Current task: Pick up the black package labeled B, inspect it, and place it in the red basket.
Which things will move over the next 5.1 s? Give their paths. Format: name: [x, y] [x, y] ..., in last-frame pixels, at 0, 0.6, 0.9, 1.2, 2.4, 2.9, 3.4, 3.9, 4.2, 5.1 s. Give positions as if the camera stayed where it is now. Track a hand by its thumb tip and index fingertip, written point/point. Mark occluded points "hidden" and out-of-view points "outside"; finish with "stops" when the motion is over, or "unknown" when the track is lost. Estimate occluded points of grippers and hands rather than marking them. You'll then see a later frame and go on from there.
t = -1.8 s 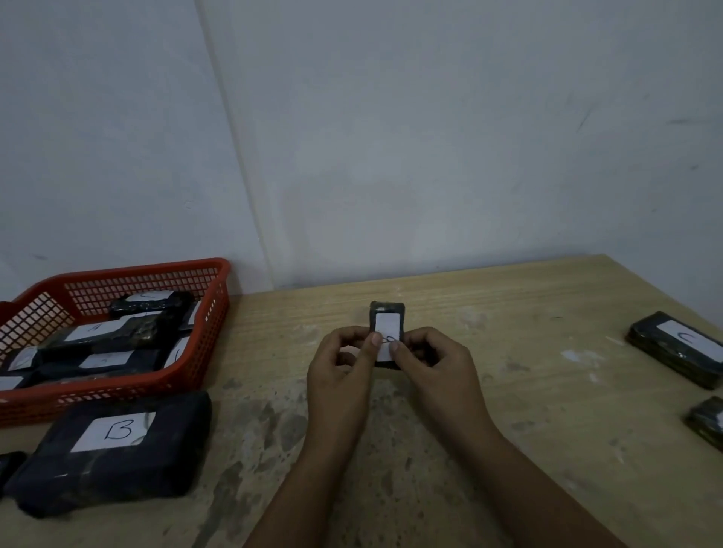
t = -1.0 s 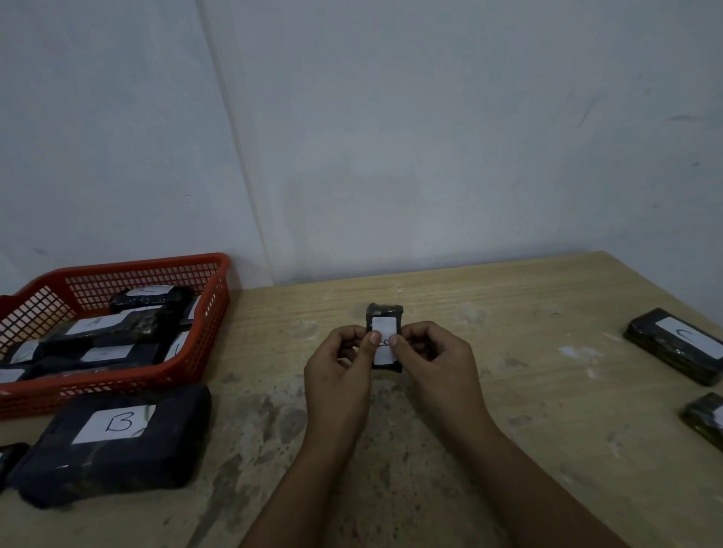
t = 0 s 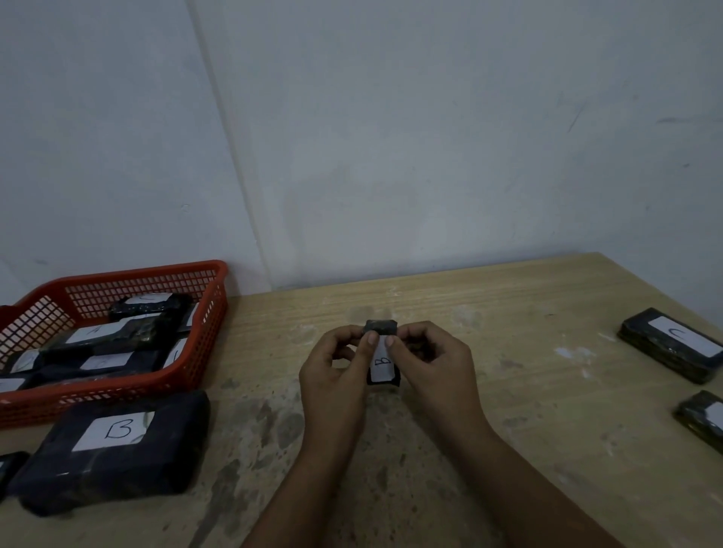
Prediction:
small black package labeled B: [382, 353] [376, 328] [378, 318] [383, 321] [383, 321] [391, 333] [384, 347] [381, 333] [381, 328] [377, 315]
left hand: [367, 334]/[367, 333] [369, 335]/[365, 329] [372, 339]/[365, 333] [374, 341]/[368, 335] [376, 338]/[371, 335] [377, 340]/[374, 340] [369, 340]/[371, 340] [370, 341]/[361, 310] [378, 344]/[366, 323] [367, 336]/[359, 338]
right hand: [393, 336]/[394, 340] [391, 335]/[389, 332] [392, 336]/[391, 334] [394, 337]/[394, 336] [394, 334]/[391, 339] [397, 332]/[399, 334] [390, 337]/[395, 341] [392, 335]/[389, 330] [397, 331]/[394, 325] [387, 345]/[382, 335]

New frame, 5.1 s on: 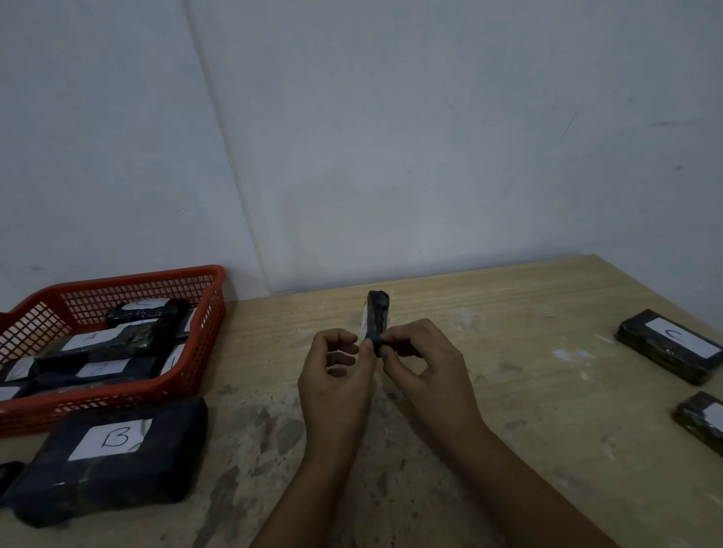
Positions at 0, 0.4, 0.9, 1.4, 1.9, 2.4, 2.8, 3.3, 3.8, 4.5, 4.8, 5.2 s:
small black package labeled B: [376, 320] [376, 319] [388, 327] [385, 333] [385, 351] [383, 359] [389, 349] [382, 352] [377, 330] [379, 331] [387, 332] [377, 322]
left hand: [366, 341]/[359, 343] [365, 343]/[365, 347] [379, 350]/[374, 356] [379, 349]/[380, 358] [375, 347]/[376, 342] [370, 343]/[367, 326] [374, 339]/[365, 323] [367, 342]/[369, 332] [359, 336]/[355, 325] [370, 346]/[363, 320] [384, 348]/[375, 321] [374, 347]/[371, 332]
right hand: [386, 350]/[381, 340] [383, 352]/[378, 344] [393, 346]/[392, 349] [390, 340]/[399, 341] [392, 345]/[392, 352] [392, 340]/[390, 342] [403, 332]/[398, 328] [408, 328]/[401, 331] [403, 334]/[397, 327] [389, 341]/[394, 332] [399, 334]/[400, 335] [400, 332]/[396, 335]

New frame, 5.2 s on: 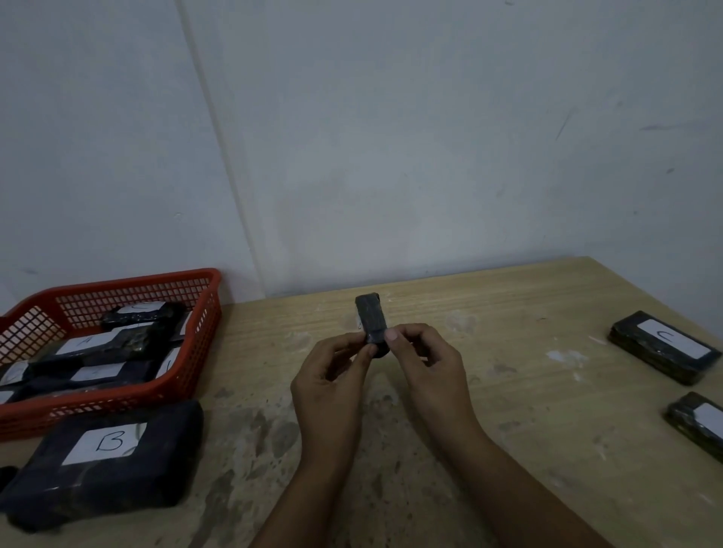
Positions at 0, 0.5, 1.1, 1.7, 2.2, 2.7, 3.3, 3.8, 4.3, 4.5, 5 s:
small black package labeled B: [372, 324] [375, 327] [371, 337] [385, 347] [378, 352] [374, 333] [374, 329] [376, 331] [376, 327] [379, 327] [371, 330]
left hand: [369, 350]/[365, 335] [372, 352]/[369, 346] [366, 350]/[362, 335] [376, 354]/[375, 347] [367, 352]/[365, 339] [368, 343]/[364, 341] [367, 347]/[363, 339] [365, 348]/[366, 334] [364, 346]/[358, 318] [365, 341]/[342, 308] [348, 339]/[336, 324]
right hand: [394, 334]/[390, 338] [391, 345]/[391, 348] [384, 346]/[384, 346] [393, 338]/[398, 332] [389, 346]/[387, 342] [387, 346]/[385, 334] [387, 340]/[387, 339] [388, 341]/[388, 341] [404, 335]/[399, 324] [416, 332]/[405, 322] [372, 354]/[388, 336]

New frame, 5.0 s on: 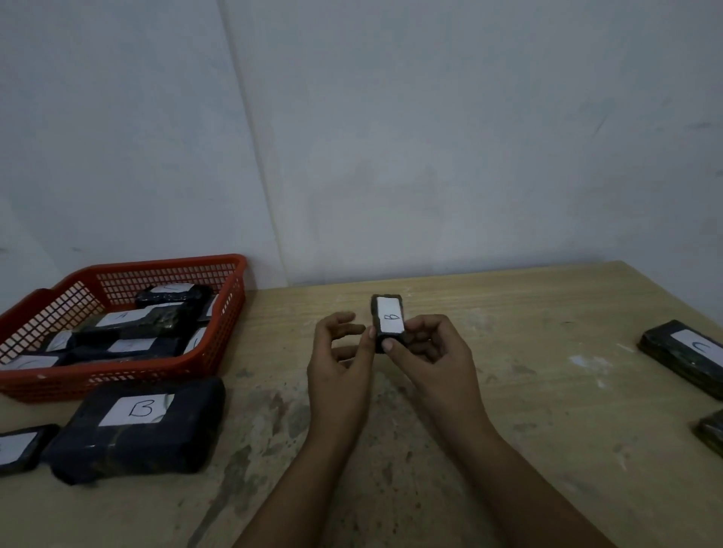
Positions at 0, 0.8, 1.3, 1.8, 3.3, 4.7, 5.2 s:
small black package labeled B: [389, 321] [374, 333] [250, 300] [76, 286] [68, 313] [84, 320] [84, 320]
left hand: [366, 328]/[355, 313] [339, 333]/[361, 320] [207, 277]/[228, 266] [33, 324]/[44, 333] [36, 338]/[60, 358] [36, 339]/[59, 358] [39, 339]/[67, 336]
right hand: [389, 345]/[405, 327] [393, 349]/[396, 311] [280, 325]/[286, 296] [106, 288]/[95, 264] [83, 311]/[94, 300] [86, 296]/[100, 303] [98, 292]/[116, 273]

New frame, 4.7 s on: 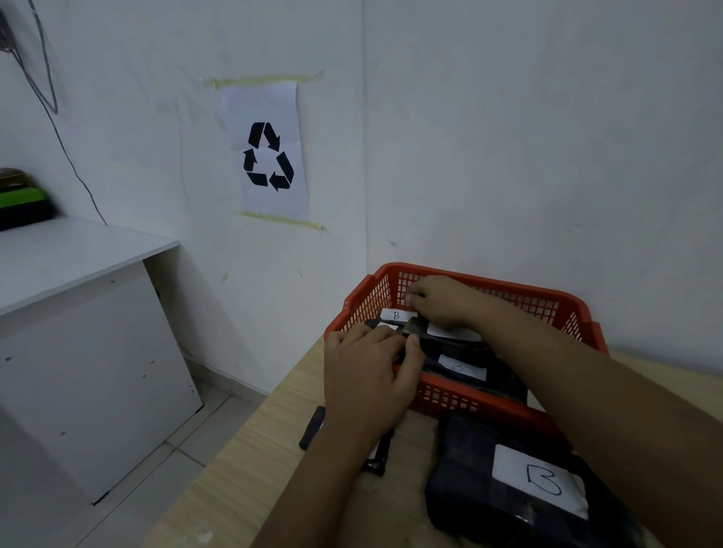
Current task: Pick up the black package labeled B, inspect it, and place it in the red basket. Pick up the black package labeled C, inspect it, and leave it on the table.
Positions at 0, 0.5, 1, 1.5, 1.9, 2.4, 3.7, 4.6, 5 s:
left hand: [407, 335]/[406, 358] [418, 338]/[417, 337] outside/[700, 399] outside unknown
right hand: [408, 294]/[407, 303] [459, 301]/[459, 282] outside outside unknown

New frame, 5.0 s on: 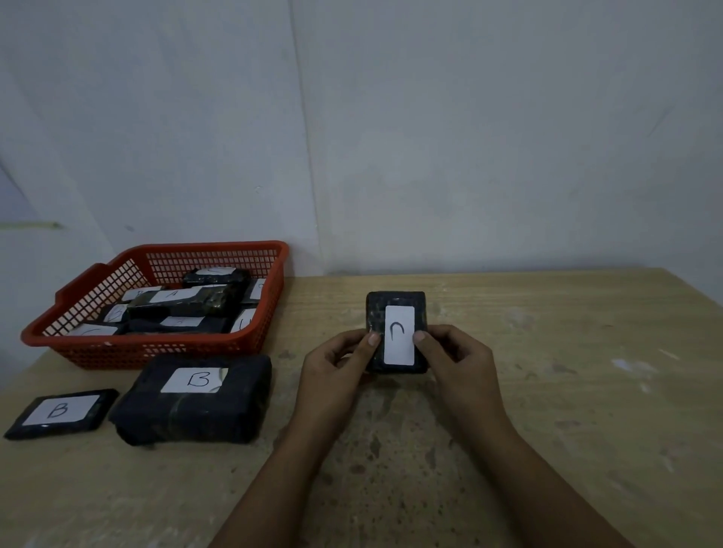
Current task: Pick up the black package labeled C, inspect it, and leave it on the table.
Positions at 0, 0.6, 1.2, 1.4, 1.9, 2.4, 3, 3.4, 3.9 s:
black package labeled C: [396, 331] [390, 340] [388, 367] [393, 373] [385, 333] [388, 327] [386, 320] stops
left hand: [373, 332]/[375, 325] [364, 333]/[368, 325] [357, 326]/[370, 329] [361, 327]/[373, 333] [356, 324]/[360, 293] [366, 334]/[362, 307] [358, 331]/[355, 312] [362, 337]/[359, 321] [366, 332]/[365, 316]
right hand: [422, 335]/[416, 335] [414, 338]/[409, 340] [413, 337]/[408, 344] [417, 334]/[414, 351] [412, 335]/[414, 309] [419, 337]/[415, 315] [419, 334]/[413, 318] [414, 336]/[418, 314] [409, 344]/[413, 323]

